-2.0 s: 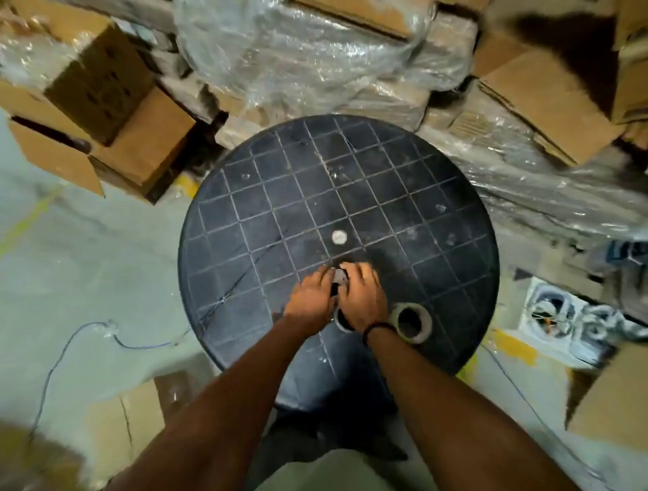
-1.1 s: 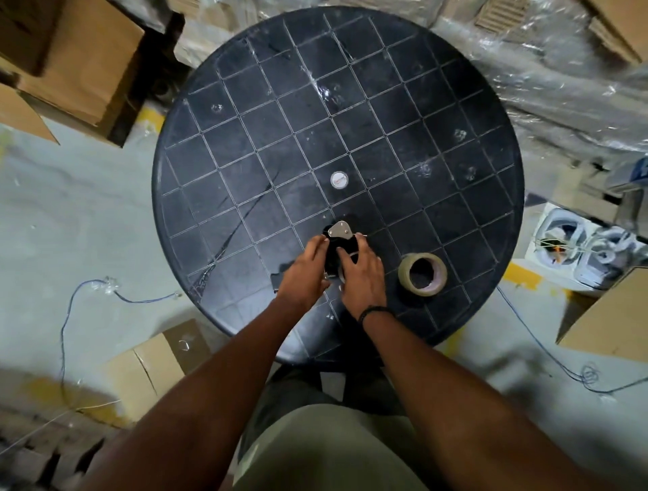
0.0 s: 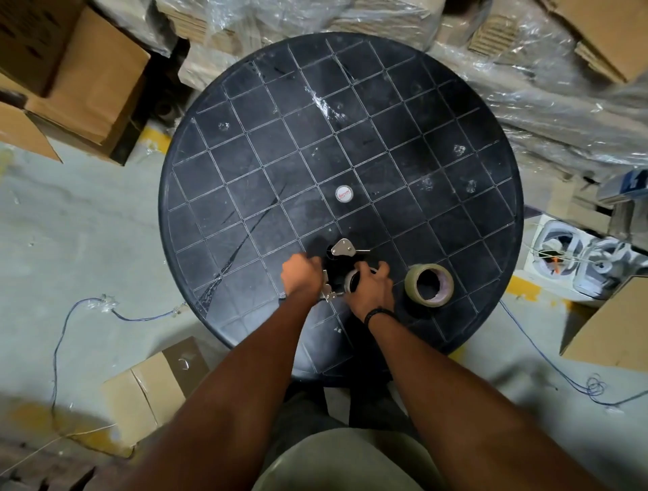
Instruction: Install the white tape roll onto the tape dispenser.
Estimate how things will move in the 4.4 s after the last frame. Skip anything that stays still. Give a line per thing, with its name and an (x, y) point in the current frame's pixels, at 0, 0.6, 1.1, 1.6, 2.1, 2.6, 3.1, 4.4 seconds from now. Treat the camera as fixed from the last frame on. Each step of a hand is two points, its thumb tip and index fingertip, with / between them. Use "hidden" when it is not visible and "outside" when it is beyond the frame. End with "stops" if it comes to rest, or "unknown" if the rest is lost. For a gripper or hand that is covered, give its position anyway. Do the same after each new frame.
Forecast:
white tape roll: (357, 280) hidden hidden hidden (366, 300) (371, 282) stops
black handheld tape dispenser: (335, 271) (347, 259) (349, 258) (347, 256) (348, 259) (352, 258) (342, 259) (346, 268)
left hand: (313, 262)/(313, 269) (357, 302)/(355, 268) (356, 291)/(354, 264) (360, 298)/(357, 264) (356, 302)/(359, 265) (354, 293)/(360, 272) (357, 276)/(358, 274) (363, 283)/(370, 269)
right hand: (343, 297)/(357, 270) (355, 309)/(359, 275) (363, 293)/(363, 261) (359, 298)/(365, 270) (357, 286)/(370, 267) (361, 294)/(386, 282) (370, 282)/(374, 257) (369, 287)/(371, 265)

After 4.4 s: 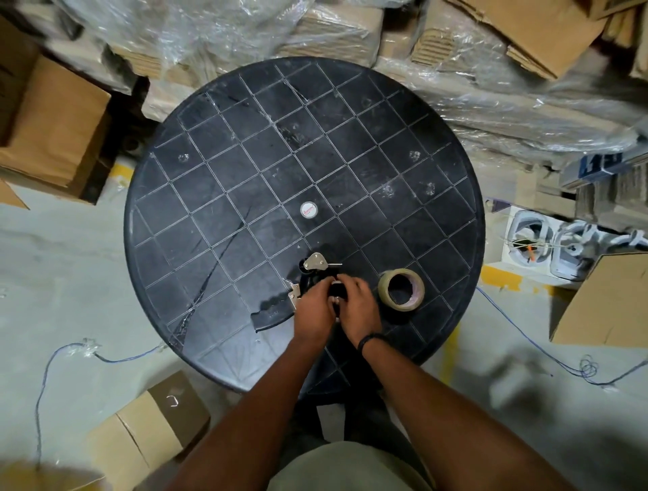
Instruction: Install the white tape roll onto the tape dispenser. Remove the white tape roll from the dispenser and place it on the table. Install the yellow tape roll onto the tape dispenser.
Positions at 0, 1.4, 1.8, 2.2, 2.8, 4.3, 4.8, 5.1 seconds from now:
white tape roll: (338, 295) (330, 207) (333, 208) (322, 205) (381, 234) (367, 243) stops
yellow tape roll: (401, 291) (401, 291) (401, 291) hidden hidden (400, 289) (356, 297) (338, 289)
black handheld tape dispenser: (307, 284) outside outside outside outside (312, 283) (306, 288) (306, 288)
left hand: (332, 296)/(338, 282) (280, 218)/(334, 208) (352, 284)/(298, 178) (364, 274)/(331, 210) (392, 322)/(374, 193) (343, 308)/(341, 292) (349, 301)/(341, 295) (328, 299)/(327, 298)
right hand: (340, 299)/(340, 277) (349, 270)/(348, 230) (378, 247)/(363, 214) (364, 286)/(354, 251) (419, 267)/(383, 209) (404, 284)/(408, 287) (365, 310)/(372, 286) (355, 286)/(351, 279)

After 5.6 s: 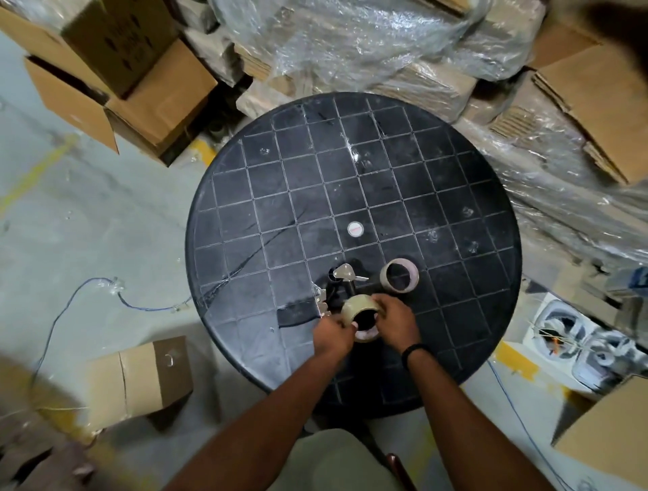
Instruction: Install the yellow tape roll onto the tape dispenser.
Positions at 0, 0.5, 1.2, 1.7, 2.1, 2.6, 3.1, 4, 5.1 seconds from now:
yellow tape roll: (362, 317) (360, 312) (359, 301) (359, 301) (356, 303) (355, 302) hidden hidden hidden
black handheld tape dispenser: (333, 298) (333, 298) (333, 298) (333, 298) (333, 298) (333, 298) (329, 297) (384, 315) (402, 318)
left hand: (355, 322)/(351, 325) (347, 313)/(346, 314) (351, 341)/(354, 302) (352, 330)/(354, 299) (349, 338)/(351, 309) (351, 334)/(353, 309) (316, 303)/(308, 283) (377, 373)/(391, 324) (392, 380)/(413, 337)
right hand: (380, 319)/(374, 301) (378, 305)/(373, 297) (372, 315)/(365, 286) (375, 321)/(365, 289) (374, 319)/(364, 290) (368, 319)/(360, 291) (334, 303)/(346, 288) (387, 331)/(393, 315) (406, 329)/(402, 329)

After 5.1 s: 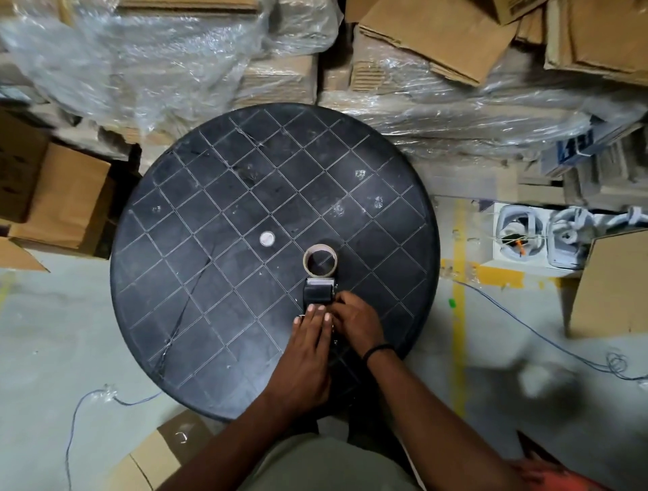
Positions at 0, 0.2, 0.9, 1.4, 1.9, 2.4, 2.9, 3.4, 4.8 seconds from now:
black handheld tape dispenser: (319, 303) (318, 299) (317, 301) (319, 310) (331, 323) (319, 320) (290, 316) (288, 309) (287, 302)
left hand: (324, 364)/(328, 316) (326, 357)/(327, 311) (313, 363)/(320, 315) (318, 376)/(324, 323) (309, 385)/(331, 340) (317, 375)/(327, 344) (295, 376)/(298, 327) (303, 385)/(290, 329) (293, 356)/(284, 311)
right hand: (329, 310)/(328, 312) (329, 313)/(326, 309) (320, 318)/(316, 309) (325, 325)/(321, 323) (344, 337)/(339, 338) (333, 315)/(329, 316) (301, 297)/(302, 304) (292, 278)/(293, 284) (291, 270)/(296, 276)

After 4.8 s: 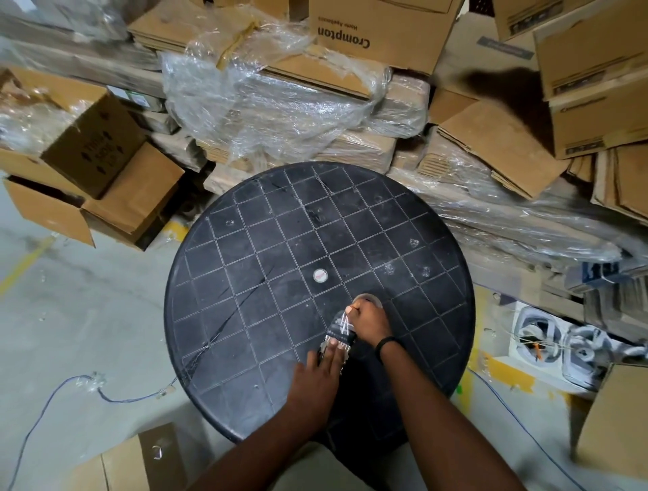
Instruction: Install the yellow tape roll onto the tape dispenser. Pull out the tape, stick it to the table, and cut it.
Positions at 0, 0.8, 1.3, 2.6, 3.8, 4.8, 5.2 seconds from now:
yellow tape roll: hidden (345, 334) (366, 340) (368, 354) (348, 374) stops
black handheld tape dispenser: (339, 337) (317, 335) (341, 363) (341, 376) (338, 400) stops
left hand: (335, 390)/(337, 345) (319, 378)/(309, 326) (310, 405)/(309, 357) (323, 341)/(327, 356) (312, 374)/(320, 355) (320, 442)/(315, 372) (320, 441)/(315, 372)
right hand: (349, 309)/(350, 316) (323, 349)/(293, 371) (318, 389)/(316, 389) (321, 404)/(323, 407) (325, 423)/(326, 433) (329, 424)/(329, 435) (331, 431)/(331, 439)

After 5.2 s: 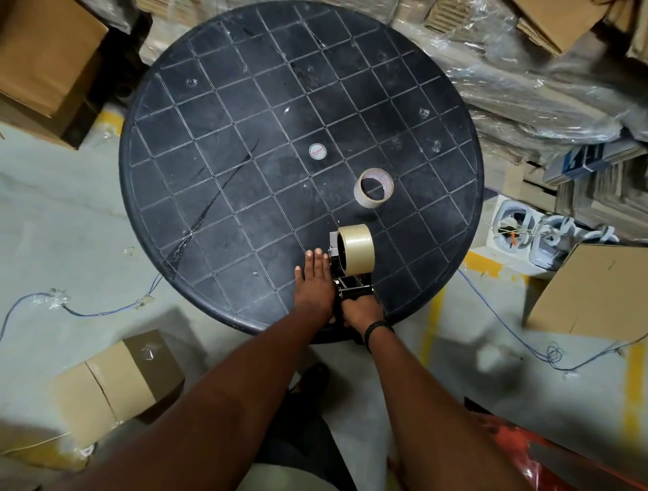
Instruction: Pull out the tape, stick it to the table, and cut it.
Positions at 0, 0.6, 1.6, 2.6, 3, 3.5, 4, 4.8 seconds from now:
yellow tape roll: (355, 250) (367, 320) (368, 323) (362, 315) (364, 314) (372, 362) (369, 366) (364, 347)
black handheld tape dispenser: (352, 280) (366, 349) (368, 357) (366, 348) (368, 345) (361, 382) (356, 381) (363, 378)
left hand: (330, 319)/(321, 255) (330, 318)/(335, 267) (338, 332)/(336, 283) (335, 330)/(335, 283) (334, 327)/(336, 284) (336, 327)/(336, 282) (334, 322)/(335, 281) (332, 327)/(335, 283)
right hand: (344, 308)/(342, 316) (360, 377)/(360, 384) (363, 386)/(364, 387) (362, 367)/(364, 376) (357, 361)/(360, 372) (354, 397)/(364, 389) (355, 400)/(360, 396) (362, 413)/(363, 416)

